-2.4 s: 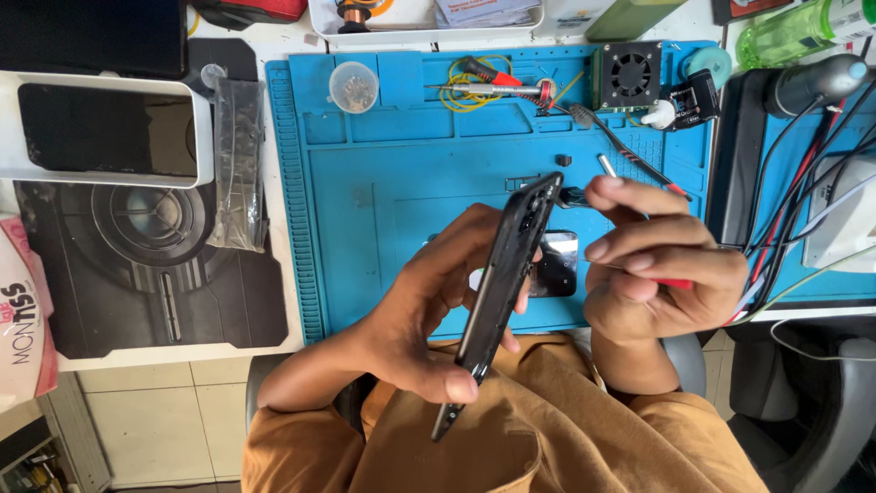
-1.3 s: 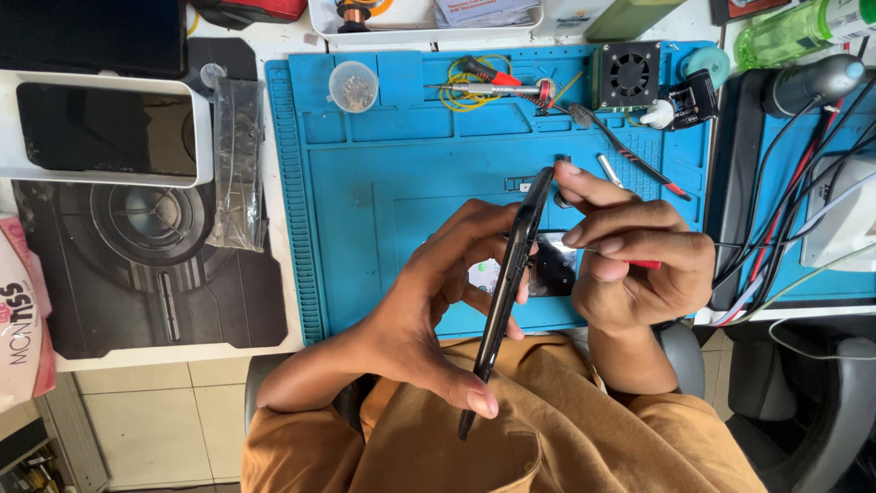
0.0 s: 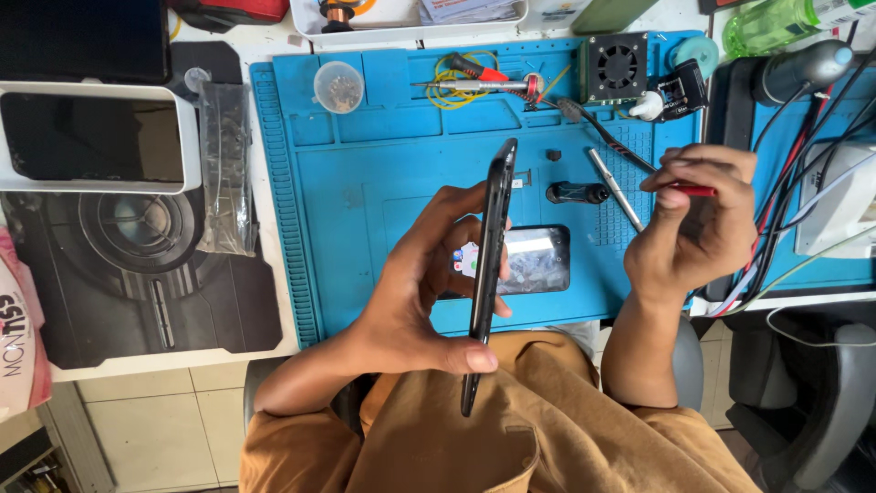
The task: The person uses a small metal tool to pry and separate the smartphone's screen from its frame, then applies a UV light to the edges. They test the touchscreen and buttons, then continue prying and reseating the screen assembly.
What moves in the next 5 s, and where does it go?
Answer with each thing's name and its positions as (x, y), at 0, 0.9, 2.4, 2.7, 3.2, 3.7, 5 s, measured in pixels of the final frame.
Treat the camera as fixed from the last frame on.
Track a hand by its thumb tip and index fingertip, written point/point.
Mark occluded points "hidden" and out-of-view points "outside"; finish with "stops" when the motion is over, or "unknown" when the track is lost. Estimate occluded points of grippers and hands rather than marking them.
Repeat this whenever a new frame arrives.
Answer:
black smartphone: (487, 274) (488, 270) (514, 291) stops
red-handled needle tool: (680, 189) (674, 186) (611, 243) stops
left hand: (496, 360)/(500, 182) (499, 347)/(495, 182) (512, 393)/(517, 207) (513, 391)/(516, 207) stops
right hand: (673, 178)/(687, 161) (660, 186)/(671, 163) (595, 252)/(608, 223) (591, 251)/(604, 225) (586, 251)/(601, 226) (586, 250)/(601, 222) (586, 243)/(601, 223)

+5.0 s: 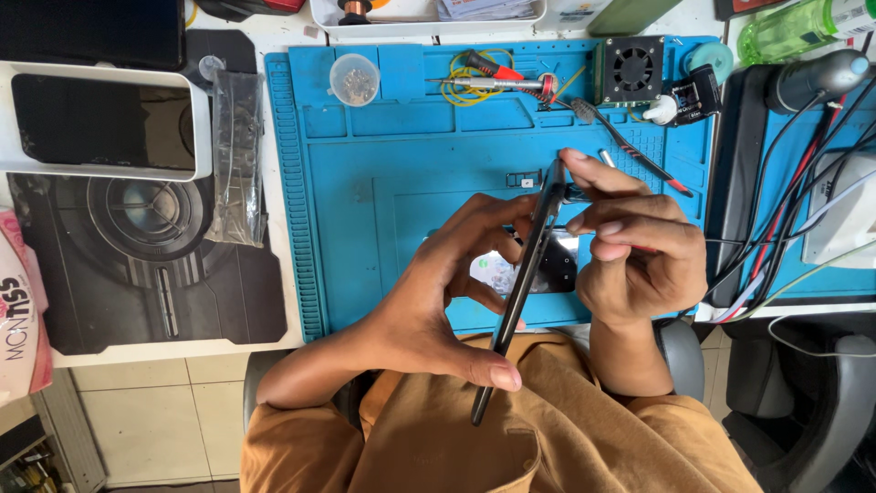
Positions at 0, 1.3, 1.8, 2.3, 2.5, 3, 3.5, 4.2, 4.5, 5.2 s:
black smartphone: (520, 288) (515, 287) (515, 287) (516, 287) (516, 286) (490, 276) (488, 278) (509, 291) (517, 291) (528, 284)
red-handled needle tool: (623, 244) (623, 245) (623, 246) (622, 247) (622, 246) (655, 235) (655, 235) (656, 235) (653, 238) (675, 247)
left hand: (517, 385)/(529, 202) (516, 373)/(540, 197) (517, 376)/(540, 196) (518, 376)/(540, 197) (518, 373)/(540, 197) (452, 317)/(535, 209) (446, 317)/(539, 220) (488, 365)/(544, 224) (505, 382)/(541, 217) (522, 378)/(534, 203)
right hand: (602, 242)/(616, 222) (602, 249)/(618, 229) (601, 247)/(619, 228) (598, 249)/(615, 233) (598, 253)/(613, 233) (678, 235)/(681, 213) (690, 234)/(685, 221) (682, 236)/(682, 217) (674, 241)/(678, 218) (666, 240)/(674, 222)

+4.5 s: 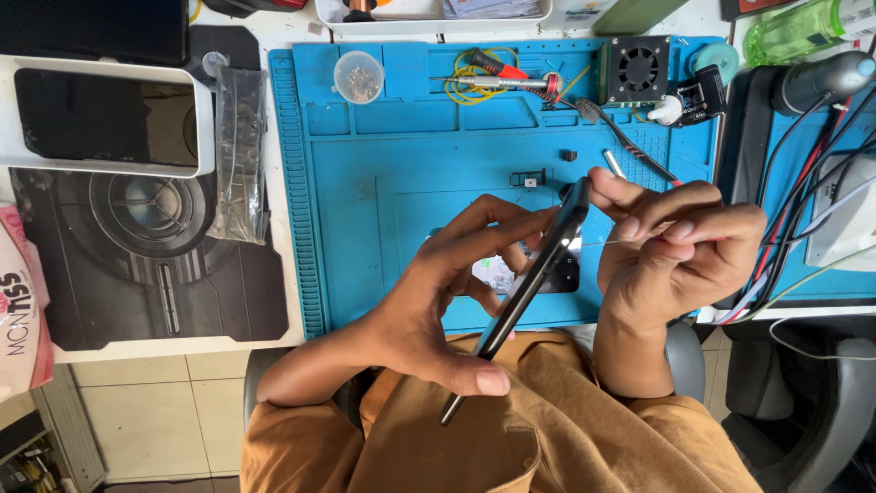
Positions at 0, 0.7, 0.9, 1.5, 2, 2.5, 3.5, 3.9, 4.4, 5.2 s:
black smartphone: (519, 294) (530, 287) (526, 276) (522, 273) (519, 277) (522, 290) (518, 288) (517, 288) (505, 279) (517, 299)
red-handled needle tool: (657, 241) (680, 251) (747, 202) (696, 196) (687, 234) (641, 232) (637, 233) (637, 233) (652, 242) (647, 265)
left hand: (506, 387)/(544, 219) (524, 382)/(537, 205) (533, 358)/(535, 189) (533, 344)/(533, 182) (532, 347)/(537, 188) (527, 362)/(548, 200) (521, 354)/(546, 203) (521, 357)/(545, 204) (476, 318)/(545, 237) (508, 371)/(552, 212)
right hand: (679, 245)/(683, 222) (671, 243)/(679, 226) (739, 200)/(749, 174) (679, 186)/(691, 167) (675, 228)/(681, 215) (622, 223)/(627, 214) (620, 222)/(631, 215) (623, 223)/(632, 215) (641, 239)/(652, 226) (625, 257)/(645, 238)

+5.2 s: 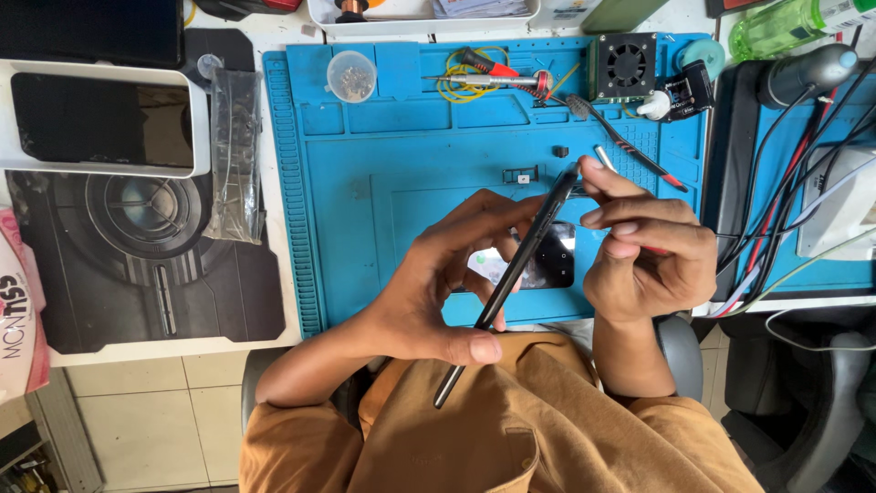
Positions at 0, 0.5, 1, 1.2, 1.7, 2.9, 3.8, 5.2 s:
black smartphone: (509, 281) (505, 281) (506, 281) (505, 281) (489, 261) (506, 257) (499, 229) (507, 264)
red-handled needle tool: (635, 246) (631, 244) (632, 244) (632, 244) (676, 216) hidden (609, 239) hidden
silver UV lamp: (806, 75) (806, 75) (806, 75) (806, 75) (806, 75) (806, 75) (806, 75) (597, 251)
left hand: (501, 348)/(542, 198) (501, 346)/(542, 197) (502, 344)/(544, 197) (504, 344)/(543, 197) (435, 288)/(534, 222) (475, 322)/(532, 203) (491, 309)/(507, 186) (523, 391)/(495, 214)
right hand: (614, 240)/(633, 222) (609, 234)/(628, 220) (612, 234)/(628, 220) (614, 235)/(632, 221) (698, 221)/(690, 208) (646, 219)/(658, 216) (626, 222)/(653, 206) (573, 293)/(685, 289)

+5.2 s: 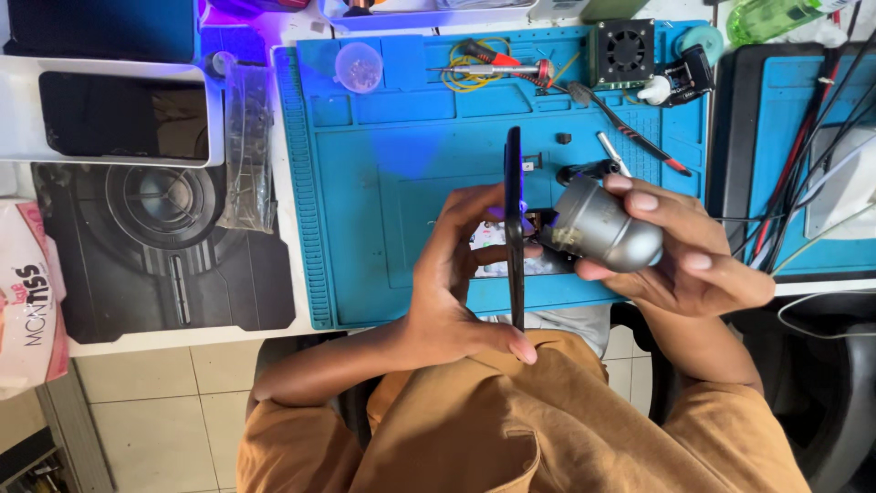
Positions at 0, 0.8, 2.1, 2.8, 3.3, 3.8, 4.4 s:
black smartphone: (515, 240) (536, 239) (538, 234) (541, 233) (541, 232) (526, 225) (520, 228)
left hand: (533, 361)/(502, 193) (538, 358)/(516, 194) (535, 350)/(520, 193) (538, 353)/(523, 193) (537, 349)/(524, 192) (531, 333)/(518, 191) (526, 321)/(516, 184)
right hand: (581, 270)/(689, 258) (577, 264)/(686, 259) (585, 264)/(689, 251) (583, 266)/(687, 253) (577, 264)/(678, 252) stops

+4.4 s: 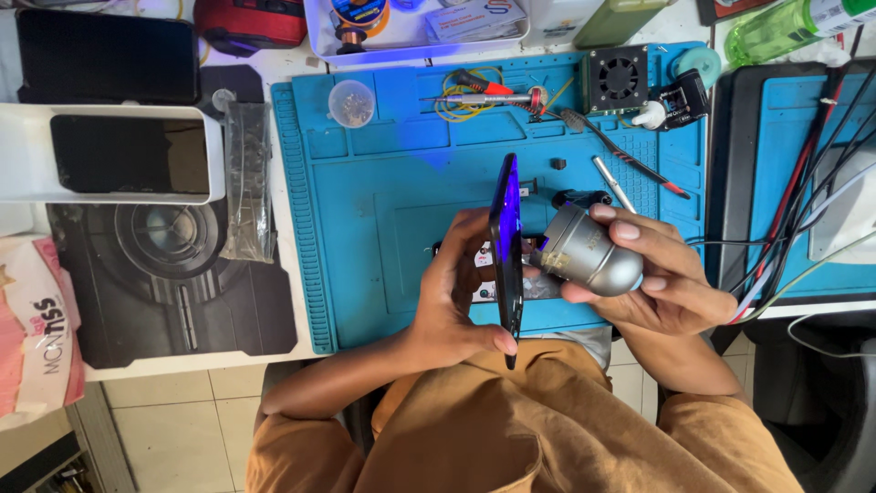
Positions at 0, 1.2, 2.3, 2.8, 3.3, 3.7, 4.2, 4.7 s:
silver UV lamp: (589, 251) (598, 240) (600, 236) stops
left hand: (511, 353)/(505, 212) (527, 363)/(513, 216) (527, 357)/(514, 213) (528, 355)/(512, 213) (524, 354)/(510, 210) stops
right hand: (562, 291)/(660, 279) (588, 278)/(665, 263) (589, 276)/(664, 261) (588, 279)/(666, 259) (584, 278)/(662, 259) (586, 278)/(665, 259) stops

